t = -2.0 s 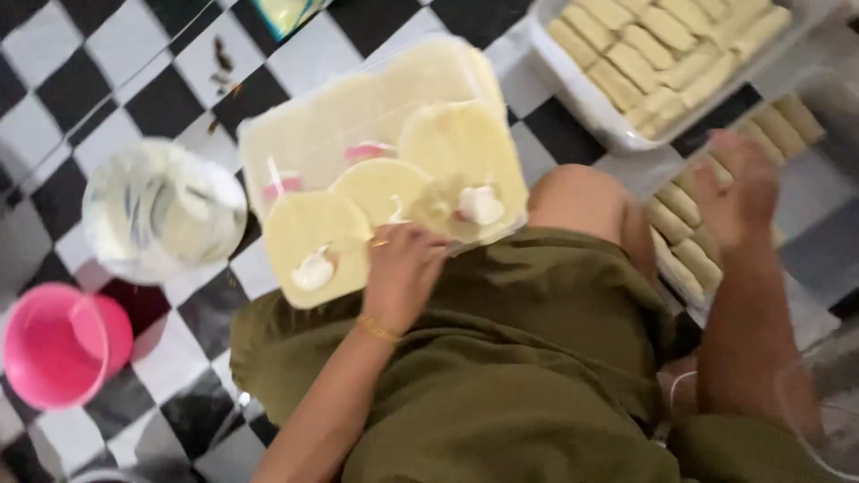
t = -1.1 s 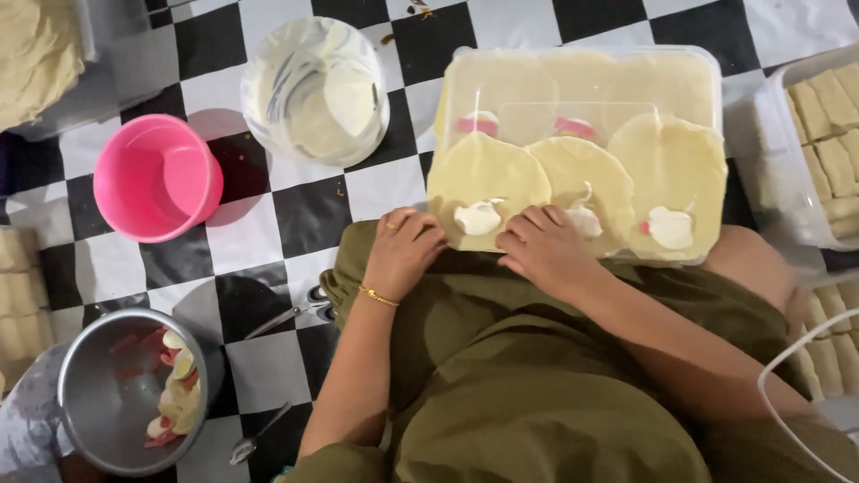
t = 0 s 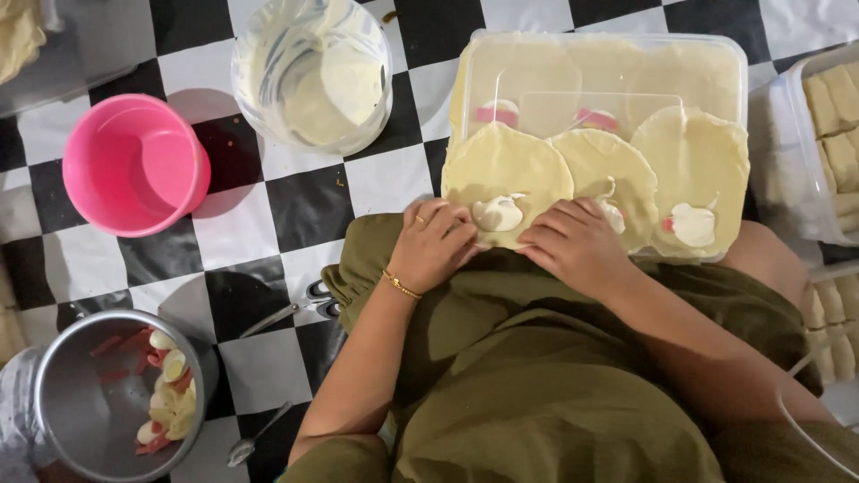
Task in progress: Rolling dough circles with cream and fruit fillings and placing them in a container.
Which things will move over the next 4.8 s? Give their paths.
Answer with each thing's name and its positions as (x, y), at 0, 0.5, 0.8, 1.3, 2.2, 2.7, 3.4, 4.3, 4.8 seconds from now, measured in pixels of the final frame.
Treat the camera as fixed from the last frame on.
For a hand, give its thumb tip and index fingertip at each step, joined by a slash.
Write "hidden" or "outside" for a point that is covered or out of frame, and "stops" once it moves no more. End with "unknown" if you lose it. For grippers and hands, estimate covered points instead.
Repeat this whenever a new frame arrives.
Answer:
dough circle with cream filling: (506, 184) (505, 179) (502, 174) (506, 172) (523, 177) (512, 172) (511, 162) (522, 149) (524, 150)
left hand: (481, 238)/(471, 235) (478, 228)/(465, 226) (472, 197)/(463, 199) (446, 223)/(442, 210) (490, 221)/(496, 209) (488, 228)/(494, 194) (504, 175)/(489, 159) (503, 143)/(509, 141) (494, 163)/(501, 136)
right hand: (519, 238)/(530, 242) (533, 228)/(531, 223) (533, 198)/(533, 196) (487, 223)/(470, 217) (541, 207)/(539, 205) (511, 223)/(512, 190) (527, 188)/(528, 179) (543, 155)/(538, 144) (534, 175)/(534, 140)

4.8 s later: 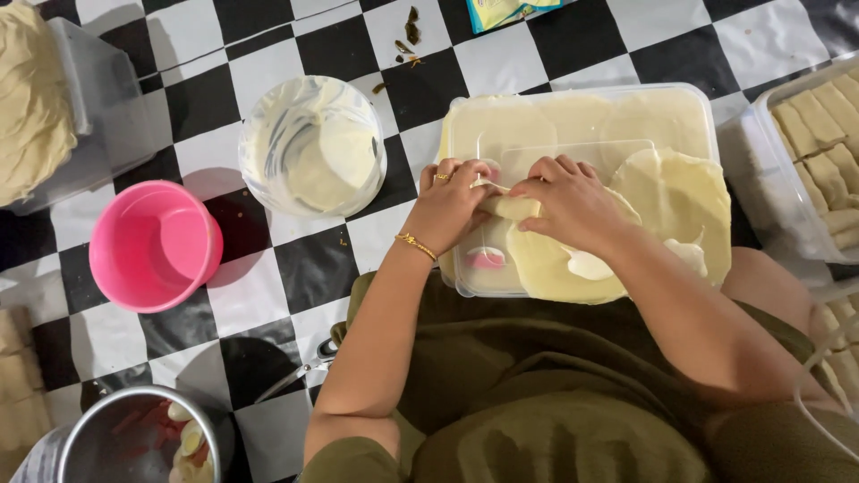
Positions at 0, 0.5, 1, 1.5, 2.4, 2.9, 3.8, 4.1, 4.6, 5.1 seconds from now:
dough circle with cream filling: (513, 207) (515, 196) (530, 174) (590, 249) (669, 293) (780, 273) outside outside stops
left hand: (487, 219)/(490, 195) (492, 196)/(488, 184) (511, 198)/(522, 150) (574, 254)/(554, 216) (552, 230)/(588, 236) (658, 309)/(684, 236) (578, 270)/(572, 256) (627, 272)/(621, 263) (596, 282)/(579, 266) (561, 290)/(554, 283)
right hand: (525, 230)/(520, 198) (539, 210)/(534, 188) (533, 189)/(526, 160) (577, 326)/(569, 216) (620, 365)/(621, 243) (706, 278)/(680, 218) outside outside (710, 286)/(716, 285) (632, 282)/(638, 279)

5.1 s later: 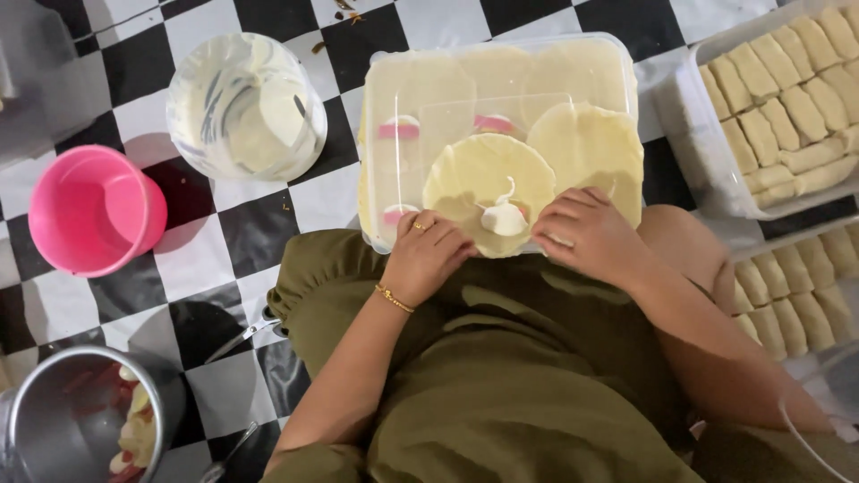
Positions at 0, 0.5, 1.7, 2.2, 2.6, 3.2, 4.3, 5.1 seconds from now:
dough circle with cream filling: (489, 196) (485, 184) (494, 182) (492, 182) (492, 176) (492, 181) (492, 157) (491, 136)
left hand: (472, 247)/(465, 241) (455, 221)/(448, 203) (488, 236)/(483, 203) (489, 241)/(490, 204) (516, 252)/(517, 209) (486, 237)/(488, 206) (474, 168)/(470, 147) (460, 142)/(455, 138)
right hand: (534, 237)/(540, 234) (490, 229)/(485, 221) (522, 215)/(521, 217) (520, 223)/(511, 202) (546, 181)/(533, 171) (508, 233)/(510, 206) (514, 157)/(516, 150) (518, 141)/(519, 131)

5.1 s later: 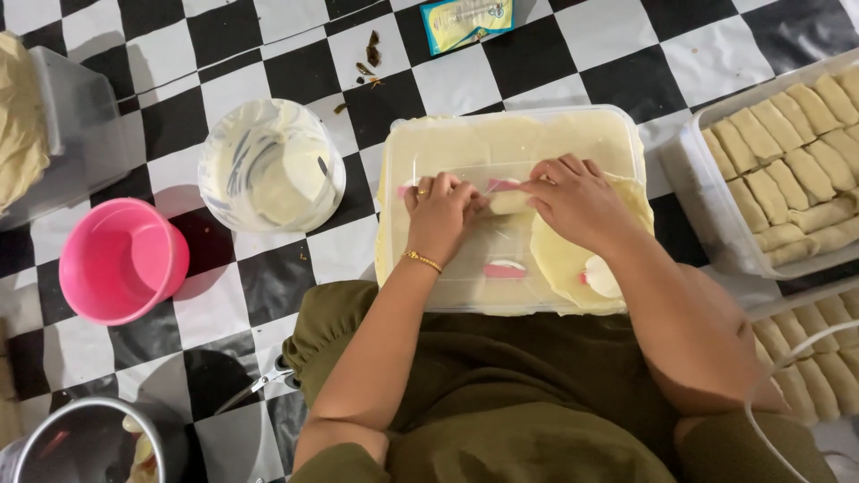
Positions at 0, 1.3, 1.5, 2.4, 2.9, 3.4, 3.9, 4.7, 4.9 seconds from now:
dough circle with cream filling: (509, 203) (504, 266) (505, 270) (667, 301) outside outside outside stops
dough circle with cream filling: (588, 248) (588, 248) (588, 248) (588, 248) (588, 248) (588, 248) (588, 248) (594, 213) (597, 212)
left hand: (478, 205)/(473, 200) (441, 232)/(496, 222) (437, 238)/(500, 227) (548, 294)/(556, 245) unknown
right hand: (534, 206)/(535, 197) (507, 342)/(505, 238) (500, 350)/(500, 249) (667, 306)/(660, 263) outside outside (669, 298)/(676, 290) (620, 237)/(625, 232) (633, 246)/(616, 239)

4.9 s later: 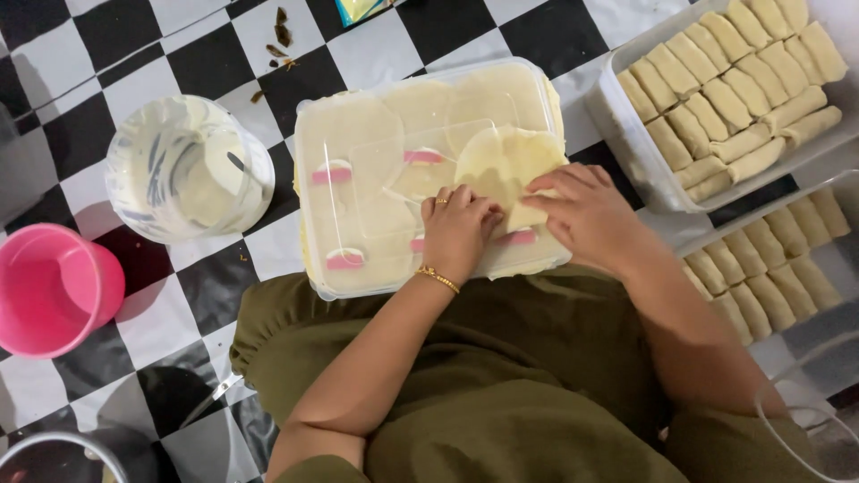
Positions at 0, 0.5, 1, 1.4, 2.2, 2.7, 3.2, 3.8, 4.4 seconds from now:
dough circle with cream filling: (510, 181) (514, 186) (522, 180) (509, 178) (513, 177) (511, 175) (508, 180) (510, 169) (515, 154)
left hand: (498, 219)/(493, 214) (472, 241)/(464, 239) (511, 256)/(512, 231) (513, 249)/(508, 216) (528, 240)/(511, 194) (531, 257)/(532, 210) (510, 239)/(508, 209) (501, 194)/(487, 178) (483, 168)/(494, 147)
right hand: (545, 210)/(529, 206) (572, 221)/(552, 184) (570, 203)/(569, 202) (541, 214)/(539, 211) (540, 168)/(536, 150) (535, 150)/(541, 152) (525, 233)/(530, 209) (533, 185)/(542, 183) (532, 153)/(526, 150)

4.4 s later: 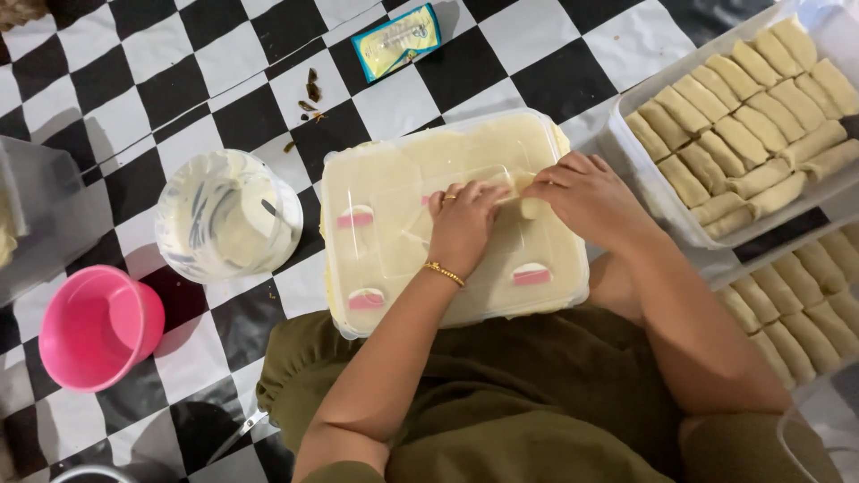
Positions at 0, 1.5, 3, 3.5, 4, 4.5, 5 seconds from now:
dough circle with cream filling: (526, 199) (507, 251) outside (846, 302) hidden hidden hidden
clear plastic lid: (454, 223) (454, 223) (454, 223) (454, 223) (454, 223) (459, 229) (420, 224)
left hand: (497, 211)/(506, 191) (445, 226)/(525, 219) (420, 273)/(410, 247) unknown
right hand: (542, 197)/(537, 195) (534, 293)/(525, 209) outside (839, 314)/(849, 289) unknown

